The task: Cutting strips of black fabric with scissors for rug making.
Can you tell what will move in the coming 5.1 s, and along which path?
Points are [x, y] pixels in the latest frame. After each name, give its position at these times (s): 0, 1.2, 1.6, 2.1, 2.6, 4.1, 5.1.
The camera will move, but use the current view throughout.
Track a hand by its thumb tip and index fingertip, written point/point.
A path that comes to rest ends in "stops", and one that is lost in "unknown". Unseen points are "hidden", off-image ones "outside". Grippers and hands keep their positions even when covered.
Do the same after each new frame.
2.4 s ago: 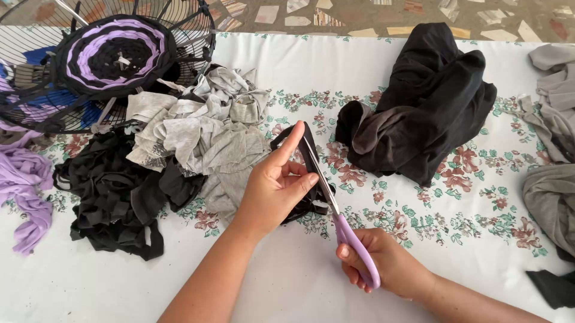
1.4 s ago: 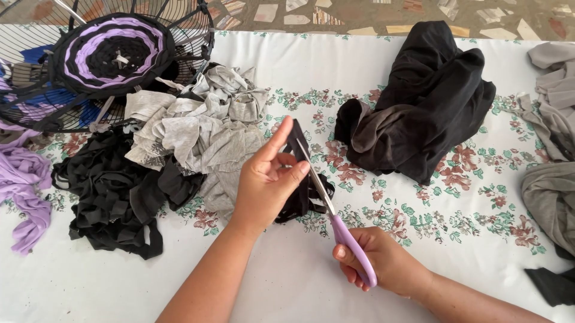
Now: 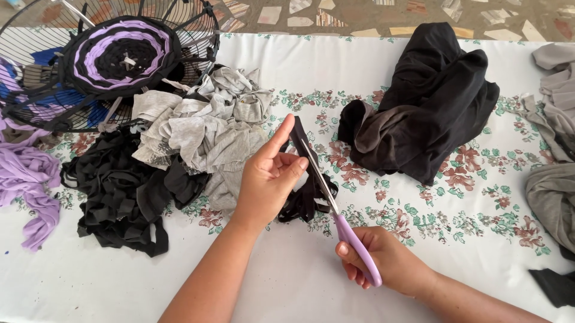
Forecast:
scissors with purple handles: [337, 214] [330, 214] [330, 215] [330, 215] [327, 218] [453, 126] [339, 215]
long black fabric strip: [310, 170] [299, 177] [296, 176] [296, 177] [289, 175] [390, 211] [301, 172]
left hand: [307, 164]/[291, 117] [279, 145]/[276, 112] [286, 146]/[273, 113] [285, 150]/[273, 126] [275, 143]/[260, 126] [372, 267]/[398, 219] [286, 158]/[252, 98]
right hand: [336, 241]/[349, 263] [332, 247]/[346, 267] [331, 247]/[345, 267] [331, 247]/[345, 267] [329, 250]/[343, 269] [416, 155]/[417, 154] [352, 251]/[355, 261]

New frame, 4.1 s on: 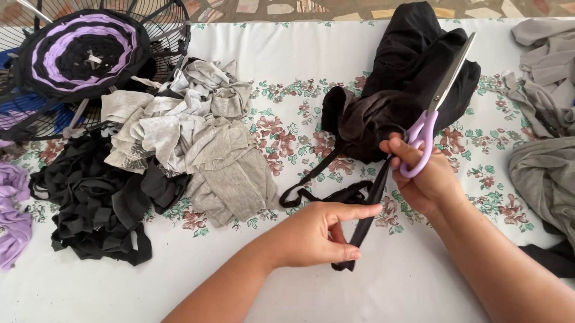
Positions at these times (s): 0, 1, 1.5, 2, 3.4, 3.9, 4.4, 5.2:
scissors with purple handles: [432, 109] [322, 206] [334, 202] [358, 161] [322, 213] [318, 209] [315, 219] [313, 216]
long black fabric strip: [373, 199] [280, 166] [264, 163] [323, 179] [258, 168] [268, 162] stops
left hand: [357, 258]/[380, 207] [263, 152]/[223, 90] [253, 158]/[216, 86] [322, 204]/[309, 126] [247, 167]/[215, 89] [264, 173]/[236, 96] [272, 176]/[236, 93] [274, 176]/[234, 95]
right hand: [397, 140]/[398, 139] [337, 242]/[340, 252] [351, 238]/[355, 248] [336, 212]/[336, 200] [345, 251]/[342, 259] [337, 241]/[338, 260] [321, 258]/[335, 267] [321, 255]/[335, 264]

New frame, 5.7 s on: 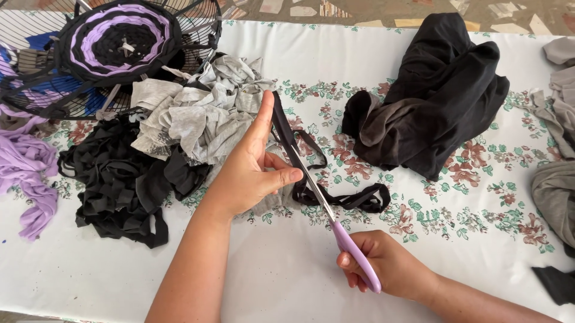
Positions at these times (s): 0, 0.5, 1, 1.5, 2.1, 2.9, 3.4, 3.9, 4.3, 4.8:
scissors with purple handles: [331, 217] [337, 215] [339, 212] [338, 210] [335, 214] [338, 213] [340, 208] [337, 214] [340, 211] [333, 216]
long black fabric strip: [296, 161] [311, 166] [313, 168] [315, 170] [310, 170] [313, 170] [319, 168] [308, 171] [316, 165] [300, 172]
left hand: [300, 176]/[267, 94] [316, 190]/[287, 101] [319, 191]/[289, 102] [320, 196]/[295, 105] [300, 153]/[294, 110] [312, 169]/[302, 110] [320, 181]/[304, 108] [303, 158]/[296, 114] [321, 172]/[305, 111] [289, 142]/[286, 113]
right hand: [336, 258]/[346, 270] [341, 247]/[350, 267] [349, 242]/[352, 261] [344, 246]/[353, 264] [336, 247]/[348, 265] [339, 246]/[353, 264] [345, 241]/[352, 261] [338, 249]/[350, 266] [342, 244]/[351, 264] [336, 253]/[348, 269]

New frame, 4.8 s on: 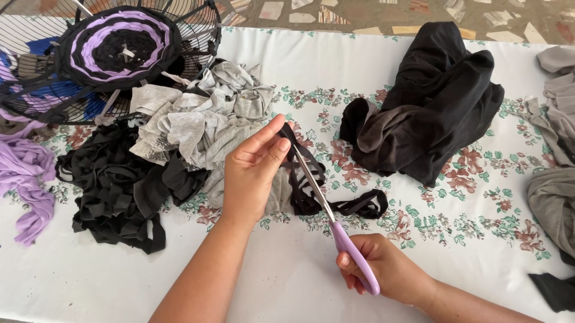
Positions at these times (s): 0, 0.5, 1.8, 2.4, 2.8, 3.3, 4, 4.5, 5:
scissors with purple handles: [332, 219] [331, 221] [339, 222] [393, 172] [425, 161] [450, 158] [434, 155] [362, 192] [342, 214]
long black fabric strip: [299, 175] [297, 175] [280, 176] [347, 230] [356, 211] [357, 207] [356, 197] [320, 181] [297, 180]
left hand: [288, 145]/[285, 117] [286, 155]/[280, 117] [245, 127]/[226, 101] [351, 222]/[371, 190] [348, 216]/[356, 181] [352, 205]/[354, 208] [357, 200]/[355, 188] [295, 151]/[306, 144] [278, 141]/[279, 119]
right hand: [335, 255]/[346, 272] [336, 257]/[349, 275] [382, 225]/[361, 283] [368, 216]/[365, 215] [381, 196]/[377, 193] [394, 191]/[400, 181] [384, 190]/[386, 181] [387, 230]/[354, 243] [372, 243]/[350, 268]

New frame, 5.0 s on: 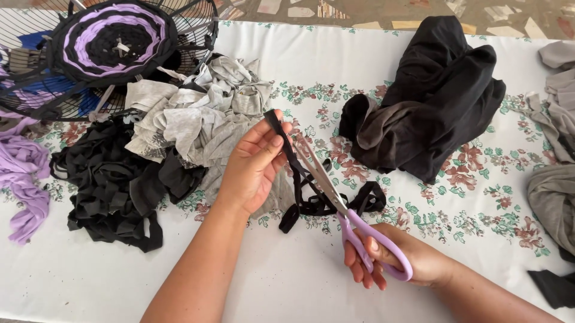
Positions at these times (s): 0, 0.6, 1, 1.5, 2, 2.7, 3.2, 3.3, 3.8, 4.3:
long black fabric strip: [298, 176] [296, 176] [309, 175] [320, 176] [309, 176] [308, 177] [309, 178] [308, 178] [298, 173] [299, 174]
left hand: [280, 137]/[280, 114] [281, 137]/[284, 118] [303, 158]/[304, 129] [313, 167]/[309, 124] [292, 148]/[289, 118] [293, 154]/[287, 115] [294, 154]/[292, 117] [294, 154]/[292, 117] [283, 141]/[290, 126] [289, 150]/[294, 121]
right hand: [374, 240]/[351, 265] [372, 242]/[351, 265] [375, 239]/[351, 263] [370, 241]/[364, 266] [350, 246]/[354, 261] [372, 253]/[365, 270] [376, 250]/[362, 271] [376, 245]/[367, 270] [372, 246]/[362, 262] [367, 254]/[363, 265]

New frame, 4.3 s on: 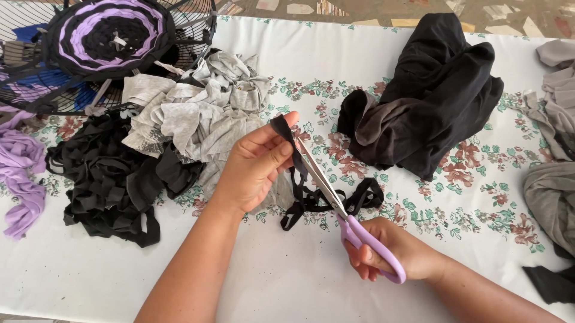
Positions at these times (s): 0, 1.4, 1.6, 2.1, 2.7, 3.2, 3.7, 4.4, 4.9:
scissors with purple handles: [343, 214] [348, 206] [346, 209] [359, 192] [384, 173] [419, 155] [365, 190] [351, 194] [351, 194]
long black fabric strip: [299, 170] [301, 164] [290, 168] [312, 180] [361, 220] [369, 217] [309, 173] [327, 176] [326, 176]
left hand: [289, 146]/[295, 118] [286, 147]/[285, 116] [282, 136]/[286, 105] [311, 159]/[312, 137] [363, 219]/[375, 185] [361, 235]/[382, 209] [301, 154]/[294, 126] [320, 167]/[310, 126] [318, 164]/[301, 122]
right hand: [367, 251]/[363, 262] [375, 240]/[367, 256] [373, 243]/[365, 257] [357, 223]/[353, 236] [371, 227]/[361, 208] [384, 197]/[384, 182] [358, 224]/[358, 220] [349, 228]/[359, 227] [345, 229]/[363, 232]

